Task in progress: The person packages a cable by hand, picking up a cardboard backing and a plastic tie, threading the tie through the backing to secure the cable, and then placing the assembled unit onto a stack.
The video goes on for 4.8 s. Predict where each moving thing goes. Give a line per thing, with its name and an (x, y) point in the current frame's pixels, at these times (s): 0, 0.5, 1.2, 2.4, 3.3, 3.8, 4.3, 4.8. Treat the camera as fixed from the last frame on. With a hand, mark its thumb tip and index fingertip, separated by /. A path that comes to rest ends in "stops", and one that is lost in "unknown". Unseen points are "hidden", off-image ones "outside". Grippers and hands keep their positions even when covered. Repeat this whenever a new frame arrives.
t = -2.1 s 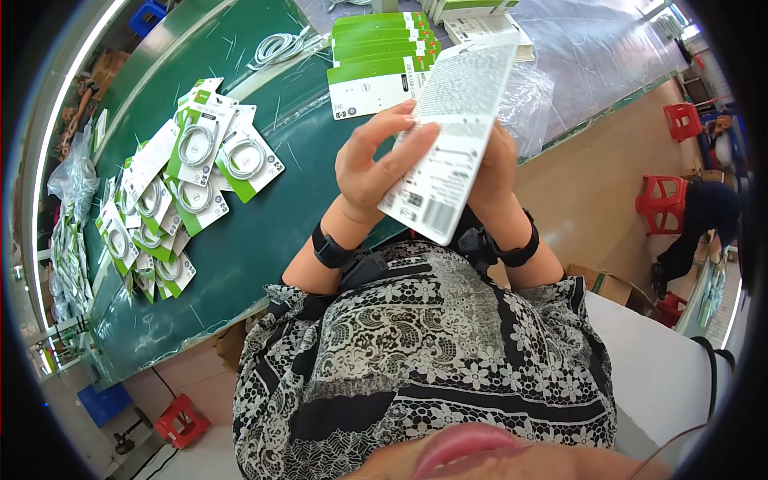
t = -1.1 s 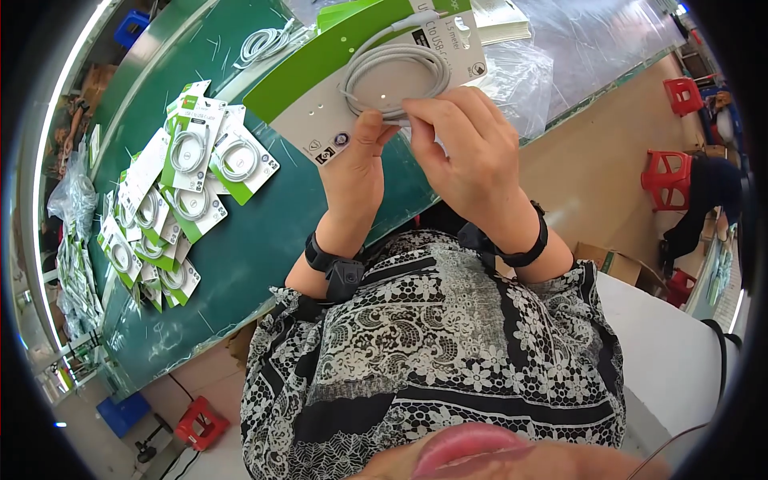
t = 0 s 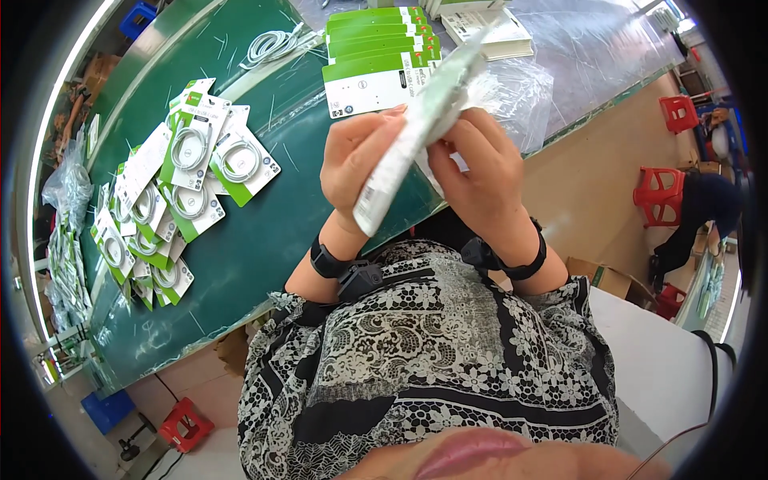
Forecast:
green and white cardboard backing: (426, 120) (457, 152) (387, 85) (417, 87) (375, 77) (407, 135) (420, 132) (405, 110)
coiled white USB cable: (449, 110) (432, 101) (411, 91) (431, 96) (381, 76) (413, 130) (427, 132) (419, 114)
white plastic zip tie: hidden hidden (402, 117) (414, 129) (382, 104) (443, 132) hidden hidden
left hand: (411, 146)/(403, 123) (426, 161)/(431, 141) (393, 124)/(387, 107) (401, 119)/(402, 94) (350, 103)/(357, 79) (372, 114)/(395, 104) (392, 118)/(411, 106) (381, 101)/(397, 90)
right hand: (432, 143)/(429, 130) (435, 157)/(435, 132) (427, 120)/(424, 108) (420, 122)/(426, 86) (407, 114)/(405, 91) (443, 110)/(427, 97) (427, 113)/(418, 102) (421, 116)/(417, 104)

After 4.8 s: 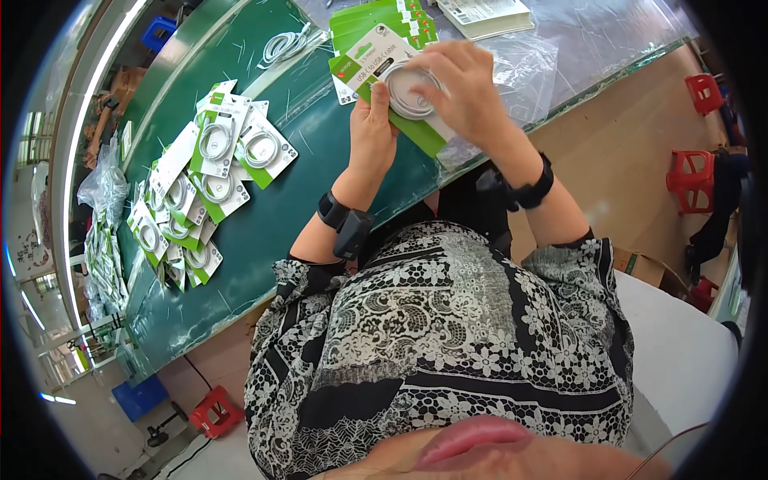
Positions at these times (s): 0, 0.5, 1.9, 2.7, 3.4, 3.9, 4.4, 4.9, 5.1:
green and white cardboard backing: (402, 90) (397, 92) (368, 117) (334, 59) (314, 74) (339, 67) (428, 62) (396, 53) (404, 48)
coiled white USB cable: (412, 91) (409, 94) (366, 116) hidden hidden hidden (429, 57) (410, 50) (418, 46)
white plastic zip tie: hidden hidden (365, 93) (368, 45) (345, 65) (382, 44) (424, 31) (403, 25) (412, 19)
white plastic zip tie: hidden hidden (460, 113) (397, 90) (357, 98) (368, 102) (425, 102) (412, 83) (421, 71)
left hand: (376, 84)/(393, 73) (377, 87)/(395, 78) (339, 135)/(342, 117) (342, 87)/(355, 71) (348, 86)/(350, 71) (351, 90)/(363, 74) (399, 80)/(417, 72) (390, 78)/(393, 65) (401, 78)/(405, 63)
right hand: (411, 92)/(403, 80) (417, 117)/(409, 107) (471, 115)/(470, 111) (424, 94)/(424, 87) (388, 109)/(385, 96) (391, 106)/(392, 97) (445, 89)/(447, 65) (473, 66)/(472, 49) (443, 75)/(429, 62)

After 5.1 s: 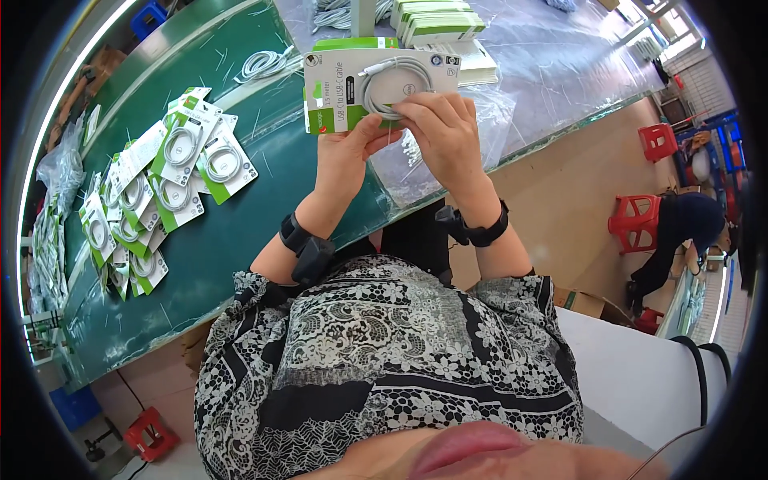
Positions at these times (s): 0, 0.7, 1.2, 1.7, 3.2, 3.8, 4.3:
green and white cardboard backing: (382, 89) (367, 89) (362, 107) (370, 96) (427, 163) (428, 175) (430, 178)
coiled white USB cable: (396, 89) (381, 88) (376, 101) (378, 95) hidden hidden hidden
white plastic zip tie: (396, 64) hidden hidden (377, 71) (444, 97) stops
white plastic zip tie: (394, 113) hidden hidden (366, 131) hidden hidden hidden
left hand: (374, 116)/(379, 102) (368, 116)/(365, 100) (361, 123)/(363, 109) (349, 120)/(364, 110) (397, 157)/(408, 129) (392, 165)/(409, 147) (393, 169)/(413, 150)
right hand: (412, 119)/(403, 105) (367, 98)/(384, 56) (366, 106)/(379, 76) (388, 140)/(381, 132) (402, 190)/(390, 165) (396, 173)/(370, 153) (390, 159)/(353, 143)

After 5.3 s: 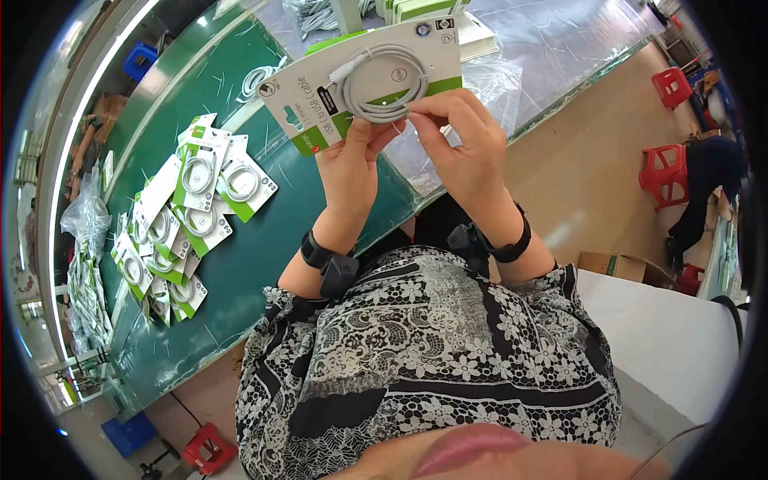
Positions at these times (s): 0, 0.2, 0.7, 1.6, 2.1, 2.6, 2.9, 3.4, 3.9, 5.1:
green and white cardboard backing: (366, 84) (363, 81) (357, 85) (412, 149) (397, 107) (373, 90) (383, 94) (383, 88) (378, 88) (376, 101)
coiled white USB cable: (383, 84) (376, 81) (375, 87) (393, 100) (403, 107) (386, 88) (402, 90) (398, 89) hidden (389, 101)
white plastic zip tie: (368, 54) (360, 51) (361, 57) (383, 67) (394, 73) (380, 62) (400, 66) (400, 64) hidden hidden
white plastic zip tie: (401, 121) (392, 118) (386, 115) (399, 135) (404, 144) (388, 114) (397, 112) (391, 117) hidden hidden
left hand: (362, 116)/(367, 95) (353, 113)/(360, 93) (354, 121)/(346, 96) (402, 155)/(403, 134) (370, 132)/(388, 117) (358, 109)/(375, 100) (370, 112)/(387, 104) (386, 115)/(387, 103) (393, 123)/(385, 107) (362, 117)/(378, 112)
right hand: (419, 114)/(421, 100) (410, 112)/(408, 100) (401, 120)/(395, 108) (417, 137)/(422, 122) (408, 123)/(406, 87) (456, 106)/(451, 83) (421, 117)/(405, 105) (406, 121)/(401, 113) (379, 116)/(381, 109) (398, 127)/(393, 121)

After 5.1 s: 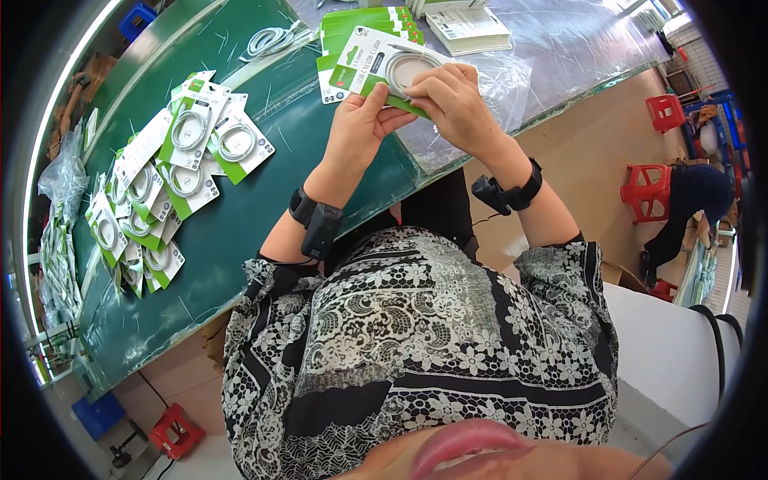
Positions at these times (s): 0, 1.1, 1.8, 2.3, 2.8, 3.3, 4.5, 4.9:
green and white cardboard backing: (400, 72) (418, 98) (421, 103) (400, 97) (400, 154) (406, 208) (409, 209) (412, 210)
coiled white USB cable: (413, 74) (424, 98) (425, 103) (410, 101) (401, 153) (411, 203) (414, 208) (416, 211)
left hand: (382, 86)/(397, 84) (403, 114)/(403, 95) (391, 107)/(402, 96) (380, 101)/(385, 92) (400, 152)/(412, 108) (405, 197)/(407, 166) (408, 195)/(407, 177) (412, 198)/(412, 183)
right hand: (418, 101)/(415, 94) (413, 127)/(417, 81) (413, 132)/(415, 88) (448, 89)/(452, 68) (411, 141)/(413, 124) (423, 190)/(428, 178) (427, 189)/(422, 177) (432, 192)/(429, 181)

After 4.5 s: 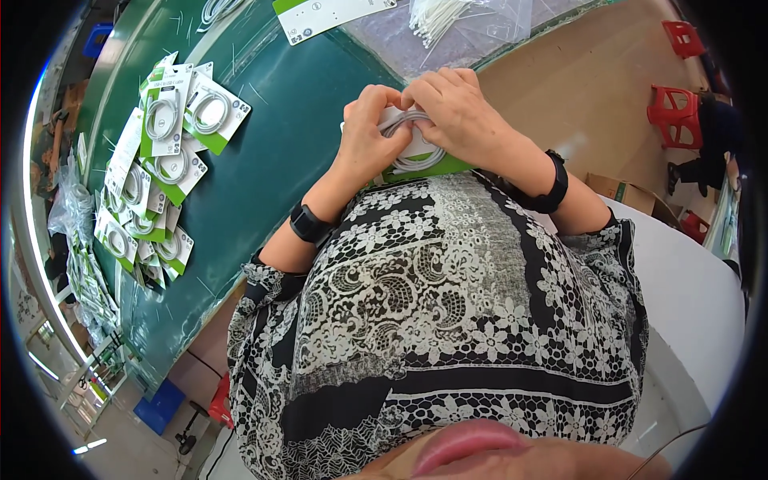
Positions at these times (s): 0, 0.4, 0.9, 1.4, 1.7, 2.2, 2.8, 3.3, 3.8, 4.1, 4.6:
green and white cardboard backing: (408, 142) (410, 142) (413, 139) outside outside (375, 3) (383, 7) (399, 14) (398, 7) outside (397, 5)
coiled white USB cable: (413, 139) (416, 143) (419, 140) (402, 1) (381, 5) (384, 16) (392, 20) (402, 25) (406, 15) (396, 8) (395, 12)
white plastic zip tie: hidden hidden (416, 112) outside outside (412, 6) hidden hidden hidden hidden hidden
white plastic zip tie: hidden hidden hidden (368, 13) (350, 17) (356, 26) hidden hidden hidden hidden hidden
left hand: (405, 125)/(400, 105) (410, 128)/(407, 111) (412, 128)/(412, 114) (326, 37)/(311, 19) (378, 24)/(375, 10) (389, 34)/(375, 16) (395, 38)/(380, 17) (401, 39)/(389, 21) (406, 36)/(396, 31) (404, 29)/(391, 21) (399, 30)/(388, 20)
right hand: (425, 115)/(415, 103) (431, 118)/(424, 106) (436, 118)/(427, 104) (427, 7)/outside (402, 15)/outside (403, 21)/(413, 5) (408, 6)/(409, 2) outside (384, 20)/outside (376, 17)/outside (384, 9)/outside

